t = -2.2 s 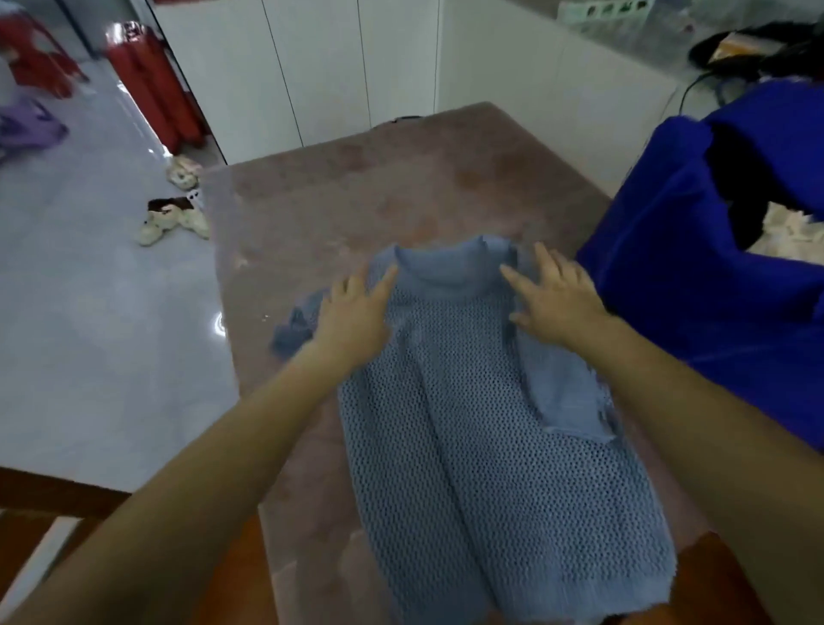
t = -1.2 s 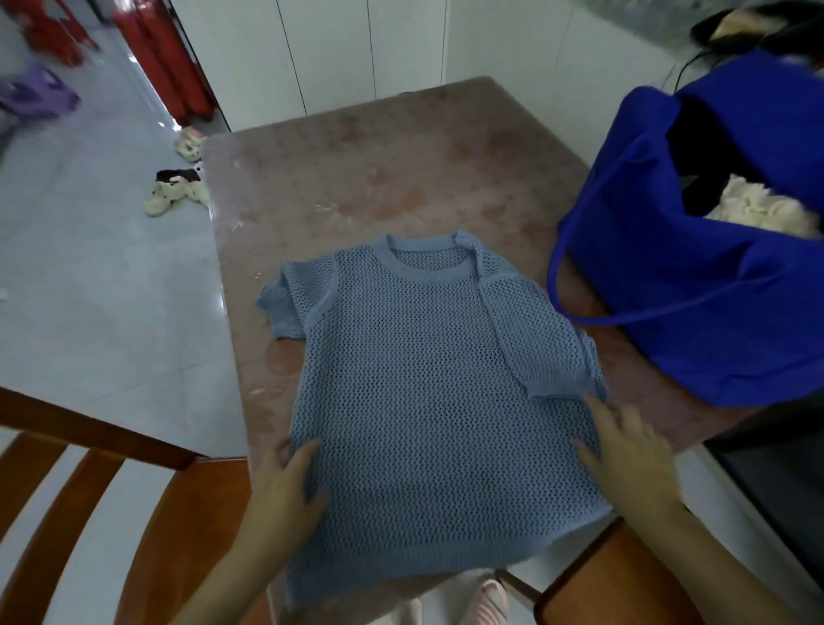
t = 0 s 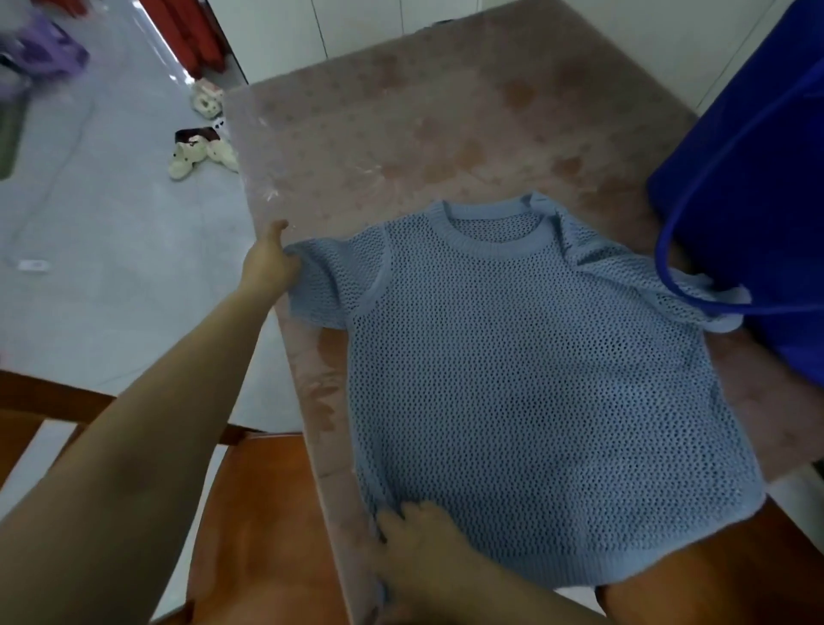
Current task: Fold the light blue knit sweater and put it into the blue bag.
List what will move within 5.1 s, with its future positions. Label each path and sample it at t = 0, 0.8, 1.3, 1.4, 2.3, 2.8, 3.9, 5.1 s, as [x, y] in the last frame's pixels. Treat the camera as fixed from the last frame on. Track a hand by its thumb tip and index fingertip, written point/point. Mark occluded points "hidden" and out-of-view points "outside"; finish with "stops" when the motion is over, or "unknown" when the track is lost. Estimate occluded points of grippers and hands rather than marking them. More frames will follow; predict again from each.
light blue knit sweater: [521, 380] [571, 399] [546, 387] [546, 387] [573, 378] [561, 380] [523, 380] [516, 378]
left hand: [294, 252]/[281, 220] [431, 198]/[431, 200] [535, 245]/[536, 249] [597, 262]/[594, 245] [598, 168]/[616, 143] [591, 174]/[577, 175] [542, 209]/[525, 220] [560, 225]/[534, 218]
right hand: [365, 583]/[338, 519] [506, 535]/[496, 524] [617, 451]/[619, 433] [676, 452]/[695, 427] [726, 480]/[752, 444] [718, 487]/[711, 459] [624, 514]/[616, 481] [650, 470]/[663, 468]

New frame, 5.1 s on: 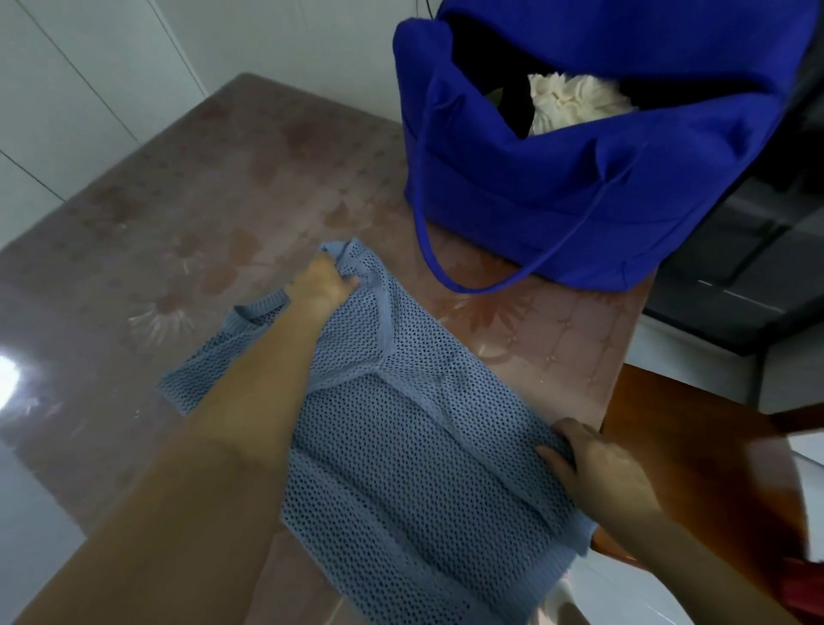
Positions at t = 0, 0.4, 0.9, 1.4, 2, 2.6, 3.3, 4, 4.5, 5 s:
light blue knit sweater: [393, 438] [393, 436] [391, 448] [378, 421] [378, 419] [384, 415] [365, 404] [414, 463] [417, 466] [426, 493]
left hand: [356, 271]/[335, 275] [353, 289]/[331, 266] [330, 449]/[297, 439] [315, 432]/[255, 423] [395, 538]/[353, 481] [237, 378]/[207, 377] [186, 323]/[162, 280] [361, 586]/[359, 531] [361, 544]/[311, 508] [374, 617]/[357, 567]
right hand: [538, 440]/[547, 428] [541, 432]/[554, 417] [433, 402]/[436, 378] [250, 331]/[256, 318] [243, 293]/[252, 285] [351, 272]/[358, 227] [341, 229]/[340, 217] [532, 451]/[517, 425] [484, 403]/[458, 358] [523, 468]/[500, 451]

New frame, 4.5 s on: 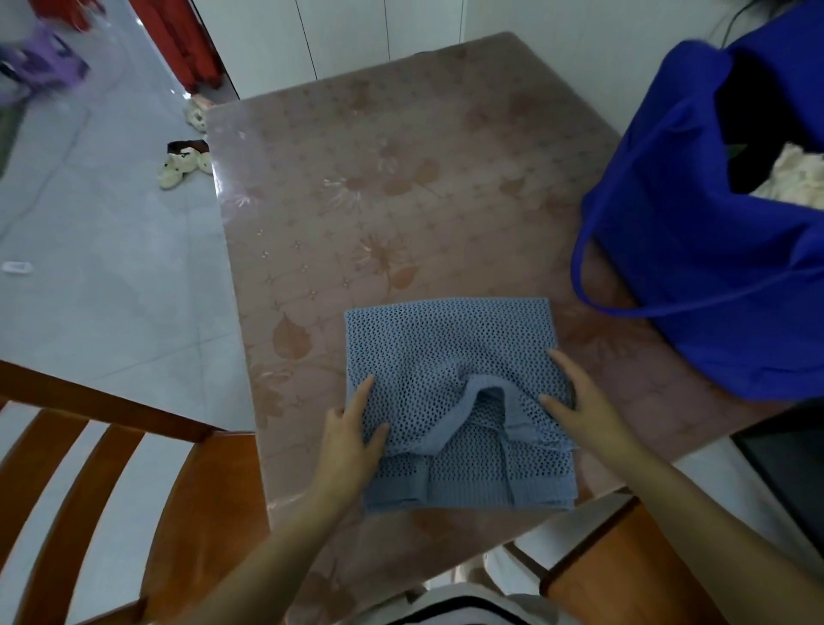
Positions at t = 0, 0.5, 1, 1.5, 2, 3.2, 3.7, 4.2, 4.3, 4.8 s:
light blue knit sweater: [458, 397] [456, 414] [458, 419] [455, 420] [457, 424] [809, 145] [749, 155] [724, 173] [749, 174] [724, 192]
left hand: [386, 419]/[369, 373] [370, 464]/[380, 425] [371, 470]/[354, 415] [384, 411]/[325, 382] [388, 423]/[389, 370] [813, 141]/[800, 76] [759, 125]/[723, 115] [709, 143]/[665, 137] [751, 129]/[691, 121] [739, 147]/[676, 131]
right hand: [539, 395]/[541, 348] [538, 460]/[529, 430] [551, 446]/[561, 401] [517, 420]/[561, 366] [524, 417]/[551, 363] outside [784, 126]/[748, 103] [770, 135]/[750, 134] [803, 106]/[792, 107] [723, 141]/[715, 129]

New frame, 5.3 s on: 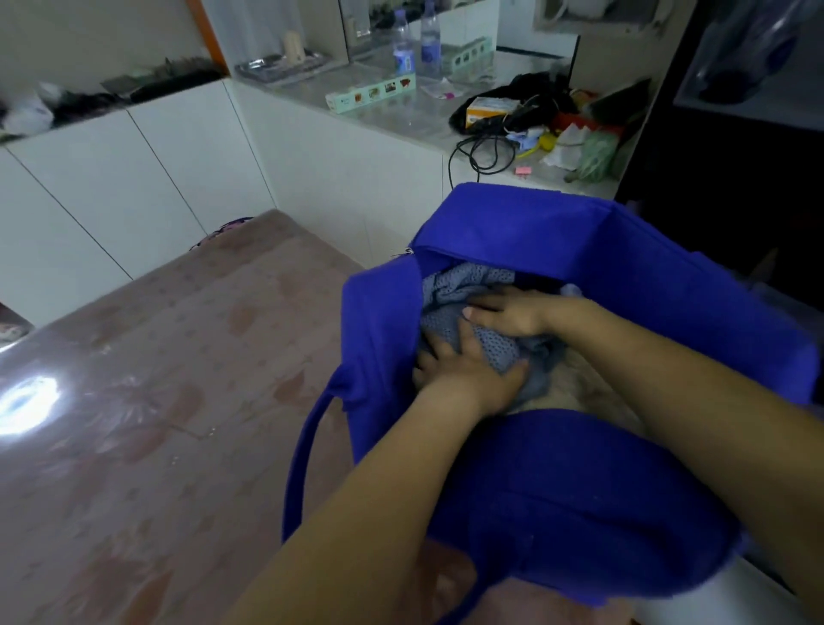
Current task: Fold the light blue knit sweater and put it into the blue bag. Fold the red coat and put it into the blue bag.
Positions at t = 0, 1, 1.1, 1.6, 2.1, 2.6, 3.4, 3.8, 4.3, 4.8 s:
light blue knit sweater: [489, 338] [535, 322] stops

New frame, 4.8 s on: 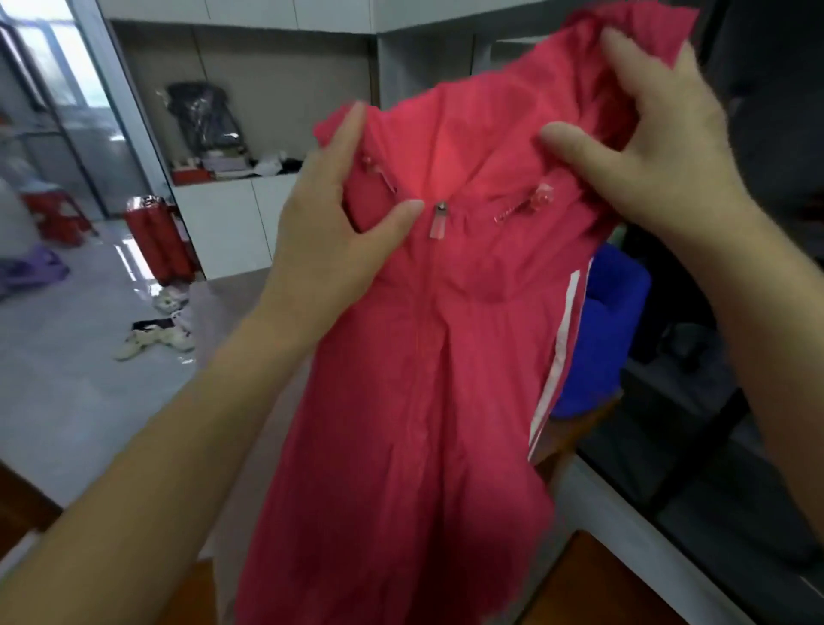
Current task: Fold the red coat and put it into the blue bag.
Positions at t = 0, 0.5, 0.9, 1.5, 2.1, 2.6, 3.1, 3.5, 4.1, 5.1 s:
red hooded coat with white stripes: [431, 374] [342, 373] [336, 451] [345, 453] [357, 417] [367, 425] [337, 420] [333, 429] [324, 422] [351, 405]
left hand: [418, 198]/[358, 101] [300, 279]/[286, 219] [252, 425]/[241, 389] [289, 395]/[279, 390] [275, 348]/[257, 336] [303, 361]/[301, 359] [266, 311]/[249, 303] [242, 382]/[217, 367] [208, 454]/[188, 449] [246, 474]/[232, 466]
right hand: [554, 120]/[602, 32] [340, 237]/[343, 181] [371, 410]/[381, 365] [386, 363]/[389, 337] [406, 300]/[403, 282] [336, 334]/[343, 298] [346, 343]/[357, 311] [352, 349]/[363, 320] [396, 448]/[424, 421] [321, 443]/[343, 392]

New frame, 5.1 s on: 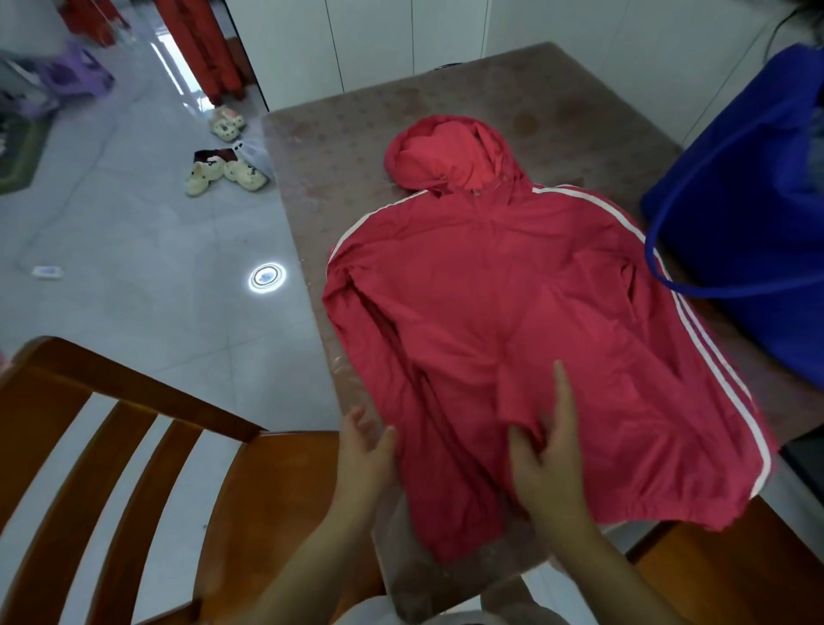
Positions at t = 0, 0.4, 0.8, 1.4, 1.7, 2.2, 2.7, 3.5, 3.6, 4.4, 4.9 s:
red hooded coat with white stripes: [515, 335] [531, 323] [499, 345] [487, 349] [474, 359] [474, 360] [471, 322] [459, 312] [460, 314] [459, 321] [459, 328]
left hand: [394, 423]/[369, 402] [331, 371]/[300, 345] [149, 304]/[136, 257] [357, 424]/[333, 393] [344, 423]/[298, 395] [307, 318]/[314, 323] [312, 316]/[327, 325] unknown
right hand: [514, 422]/[557, 355] [528, 396]/[581, 326] [441, 500]/[448, 395] [637, 452]/[685, 391] [615, 449]/[658, 390] [445, 323]/[447, 282] [345, 230]/[325, 196] [347, 291]/[338, 264] [346, 293]/[338, 268] [352, 276]/[354, 244] [357, 205]/[362, 200]

